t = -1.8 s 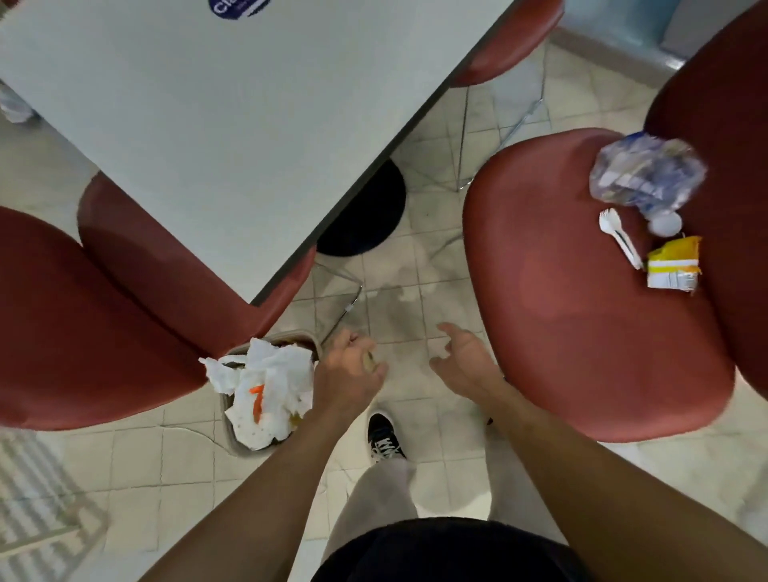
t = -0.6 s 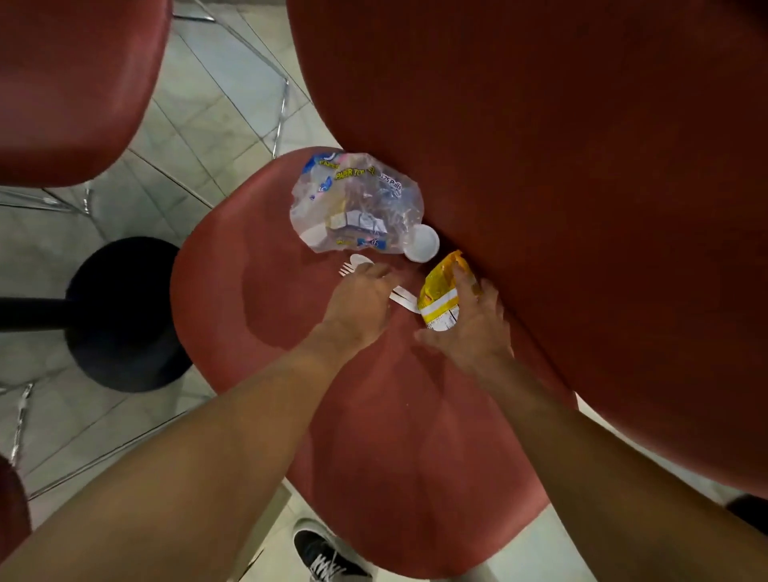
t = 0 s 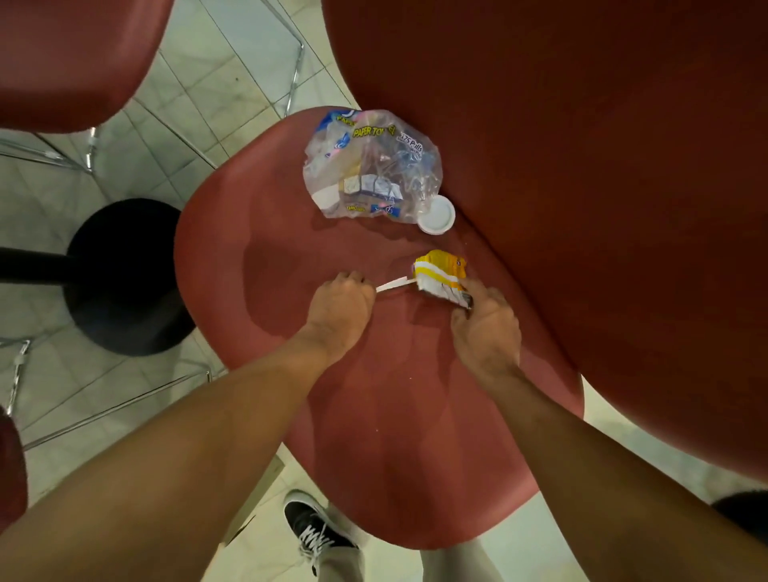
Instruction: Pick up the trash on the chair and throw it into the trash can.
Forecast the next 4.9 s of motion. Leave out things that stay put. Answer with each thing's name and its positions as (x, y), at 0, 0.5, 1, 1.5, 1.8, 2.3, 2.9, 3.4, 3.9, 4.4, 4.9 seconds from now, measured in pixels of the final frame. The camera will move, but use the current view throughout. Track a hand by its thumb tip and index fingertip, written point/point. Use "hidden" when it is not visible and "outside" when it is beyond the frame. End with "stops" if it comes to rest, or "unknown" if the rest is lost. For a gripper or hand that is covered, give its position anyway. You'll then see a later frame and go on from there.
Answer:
white plastic fork and spoon: (383, 288) (231, 431) outside outside hidden hidden hidden hidden hidden hidden hidden
yellow snack wrapper: (442, 277) (334, 384) outside outside outside outside outside stops
clear printed plastic bag: (372, 166) (372, 166) (372, 166) (372, 166) (372, 166) (372, 166) (372, 166) (372, 166) (372, 166) (373, 163) (372, 199)
small white plastic cup: (436, 215) (436, 215) (436, 215) (436, 215) (436, 215) (436, 215) (436, 215) (436, 215) (436, 215) (421, 211) (428, 242)
left hand: (355, 289)/(364, 284) (263, 388)/(269, 400) outside outside outside outside outside outside/(73, 556) (278, 343)/(282, 283) (380, 225)/(366, 126) (353, 215)/(367, 179)
right hand: (461, 307)/(462, 283) (373, 382)/(382, 381) outside/(180, 574) outside outside outside outside outside/(151, 513) (353, 322)/(358, 264) (411, 246)/(419, 198) (418, 253)/(419, 220)

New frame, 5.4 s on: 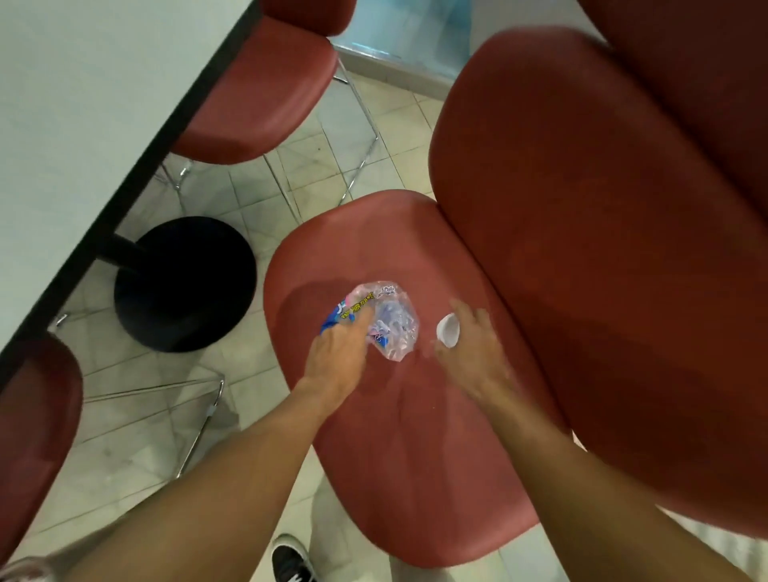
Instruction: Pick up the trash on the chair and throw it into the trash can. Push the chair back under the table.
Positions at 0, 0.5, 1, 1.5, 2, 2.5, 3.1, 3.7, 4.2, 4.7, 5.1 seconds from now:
clear printed plastic bag: (376, 317) (230, 441) (70, 570) outside outside outside outside stops
small white plastic cup: (449, 330) (253, 499) outside outside outside outside outside stops
left hand: (360, 337)/(372, 302) (137, 580)/(168, 511) outside outside outside outside outside outside outside outside outside
right hand: (434, 343)/(451, 298) (206, 555)/(228, 467) outside outside outside outside outside outside outside outside outside

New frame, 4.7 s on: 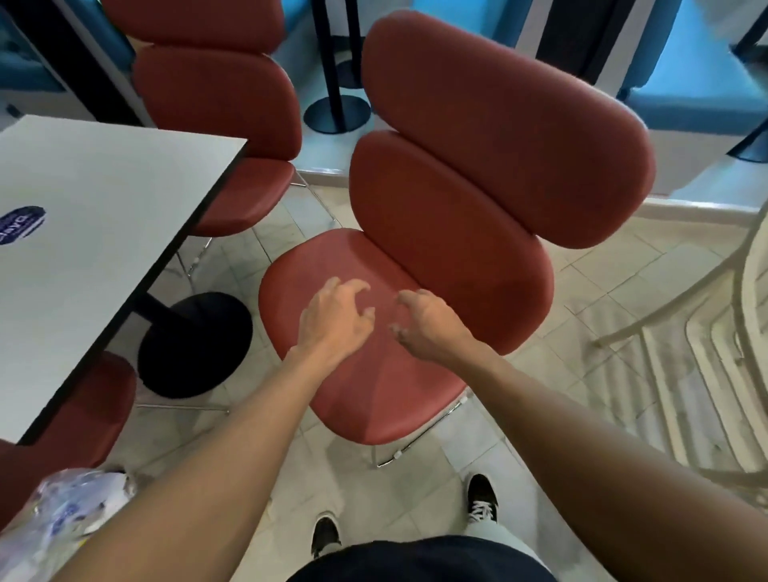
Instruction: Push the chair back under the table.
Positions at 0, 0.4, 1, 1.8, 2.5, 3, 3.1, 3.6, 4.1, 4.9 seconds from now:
red padded chair: (438, 246) (438, 246) (438, 246) (532, 190) (550, 190) (538, 203) (538, 198) (536, 214) (494, 309) (480, 299)
left hand: (373, 304)/(370, 283) (447, 255)/(435, 227) (562, 173)/(548, 146) (643, 173)/(578, 139) (633, 250)/(624, 211) (616, 211)/(563, 161) (612, 214)/(570, 157) (594, 253)/(561, 187) (545, 419)/(513, 330) (511, 279)/(479, 335)
right hand: (392, 326)/(396, 301) (462, 253)/(455, 233) (561, 143)/(546, 120) (604, 93)/(607, 132) (577, 177)/(593, 202) (570, 161)/(537, 179) (572, 156)/(539, 180) (553, 190)/(528, 212) (492, 329)/(486, 333) (475, 238)/(476, 251)

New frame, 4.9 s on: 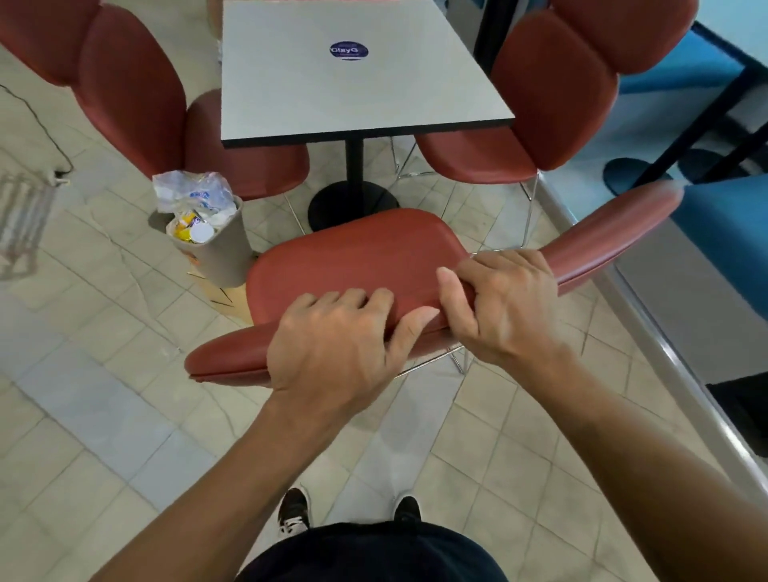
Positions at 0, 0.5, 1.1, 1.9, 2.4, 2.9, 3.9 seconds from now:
red padded chair: (402, 300) (377, 276) (380, 245) (404, 219) (416, 195) (420, 182) (374, 185)
left hand: (423, 305)/(373, 318) (369, 266)/(337, 266) (352, 232)/(326, 234) (377, 187)/(349, 198) (390, 161)/(365, 172) (387, 145)/(365, 157) (367, 124)/(349, 149)
right hand: (447, 257)/(465, 291) (396, 235)/(420, 266) (439, 194)/(456, 230) (463, 162)/(472, 192) (470, 140)/(477, 171) (473, 127)/(479, 160) (394, 126)/(397, 145)

